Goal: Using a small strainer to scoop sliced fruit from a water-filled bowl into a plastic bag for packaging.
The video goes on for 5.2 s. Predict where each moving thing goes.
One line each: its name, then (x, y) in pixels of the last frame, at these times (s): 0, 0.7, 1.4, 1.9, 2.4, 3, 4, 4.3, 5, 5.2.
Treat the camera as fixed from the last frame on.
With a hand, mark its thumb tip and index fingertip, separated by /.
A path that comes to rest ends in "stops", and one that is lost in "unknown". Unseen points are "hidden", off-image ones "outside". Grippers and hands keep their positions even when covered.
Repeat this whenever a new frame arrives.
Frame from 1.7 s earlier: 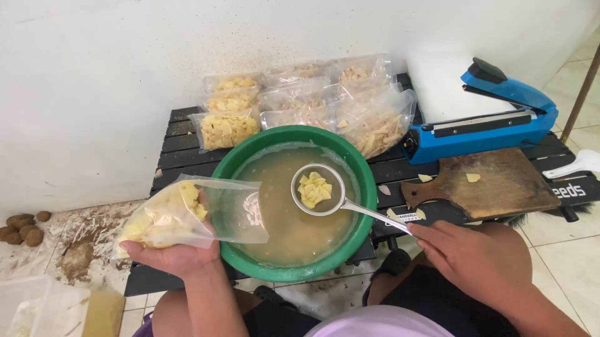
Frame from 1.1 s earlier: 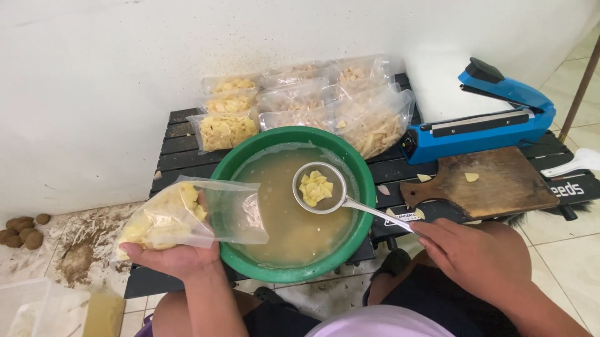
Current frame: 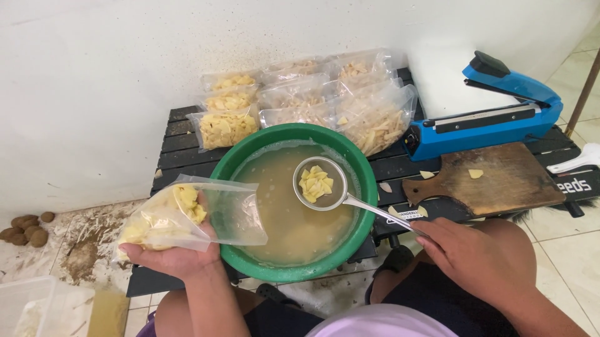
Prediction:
open clear plastic bag of yellow slices: (187, 214) (188, 214) (196, 219) (195, 210) (195, 211) (198, 207) (202, 205) stops
left hand: (124, 247)/(148, 199) (123, 248)/(150, 197) (132, 260)/(144, 204) (132, 258)/(137, 198) (125, 259)/(137, 199) (123, 271)/(150, 191) (130, 266)/(150, 190) (130, 262)/(150, 192) (133, 254)/(158, 186) (133, 257)/(155, 187)

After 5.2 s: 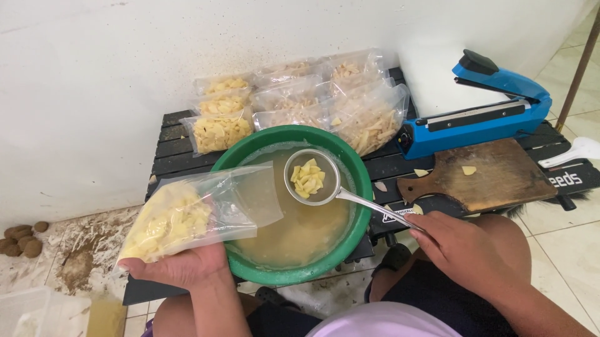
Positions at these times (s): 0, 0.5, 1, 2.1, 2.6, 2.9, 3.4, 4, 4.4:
left hand: (126, 264)/(148, 192) (127, 262)/(151, 193) (128, 261)/(154, 188) (126, 259)/(158, 185) stops

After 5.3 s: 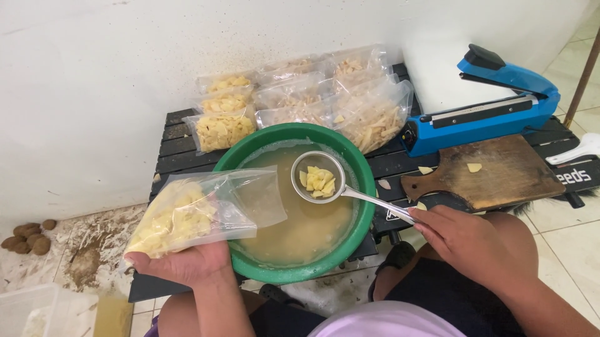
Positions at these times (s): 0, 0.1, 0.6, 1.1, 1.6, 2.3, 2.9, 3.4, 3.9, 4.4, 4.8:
small metal strainer: (343, 189) (344, 187) (346, 187) (343, 189) (281, 200) (241, 201) (241, 194) (302, 180) (345, 168) (342, 172) (348, 166)
scoop of yellow fruit slices: (318, 181) (318, 179) (318, 181) (307, 185) (245, 202) (201, 215) hidden hidden hidden hidden hidden
left hand: (131, 256)/(161, 185) (131, 257)/(160, 187) (131, 256)/(158, 188) (130, 258)/(161, 187) (132, 256)/(152, 193) (130, 253)/(155, 198) (128, 254)/(158, 194) stops
right hand: (419, 229)/(410, 210) (421, 227)/(413, 209) (420, 228)/(411, 209) (445, 229)/(434, 207) (380, 224)/(368, 210) (340, 220)/(317, 214) (346, 220)/(320, 213) (401, 230)/(383, 209) (416, 225)/(404, 207) stops

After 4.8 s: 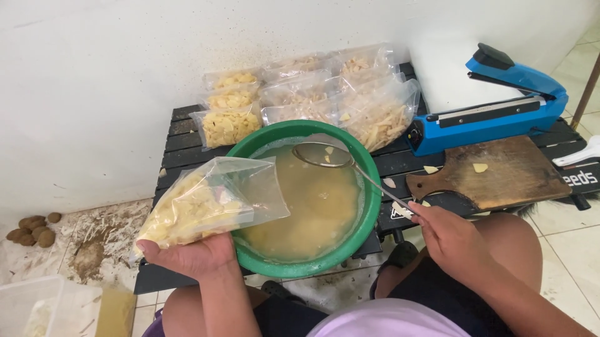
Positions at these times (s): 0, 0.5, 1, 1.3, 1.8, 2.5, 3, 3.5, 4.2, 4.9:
small metal strainer: (353, 164) (351, 163) (349, 171) (352, 164) (347, 176) (346, 172) (343, 184) (338, 193) (329, 204) (322, 219)
right hand: (424, 224)/(411, 205) (424, 221)/(410, 201) (423, 220)/(408, 203) (429, 216)/(415, 200) (420, 220)/(413, 200) (418, 205)/(404, 188) (417, 208)/(404, 192) (412, 217)/(397, 201) (405, 221)/(381, 211) (398, 229)/(381, 218)

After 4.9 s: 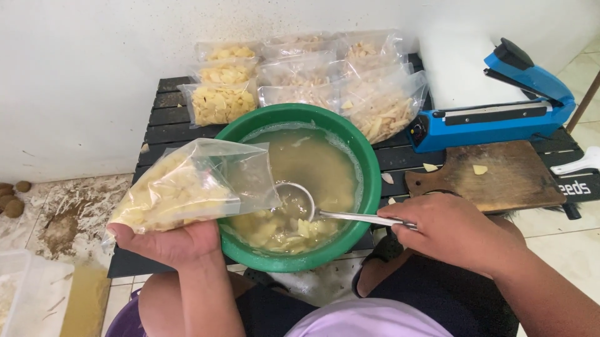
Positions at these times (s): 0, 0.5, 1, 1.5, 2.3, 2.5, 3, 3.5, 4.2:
small metal strainer: (317, 212) (319, 207) (333, 194) (338, 190) (348, 184) (351, 180) (337, 187) (335, 182) (332, 184)
scoop of yellow fruit slices: hidden (291, 200) (302, 184) (309, 182) (315, 182) (318, 179) (304, 181) (301, 172) (301, 176)
right hand: (398, 228)/(380, 215) (398, 231)/(388, 213) (413, 230)/(400, 210) (414, 227)/(405, 207) (425, 218)/(418, 202) (428, 214)/(420, 197) (412, 228)/(406, 211) (407, 229)/(397, 208) (409, 230)/(396, 206)

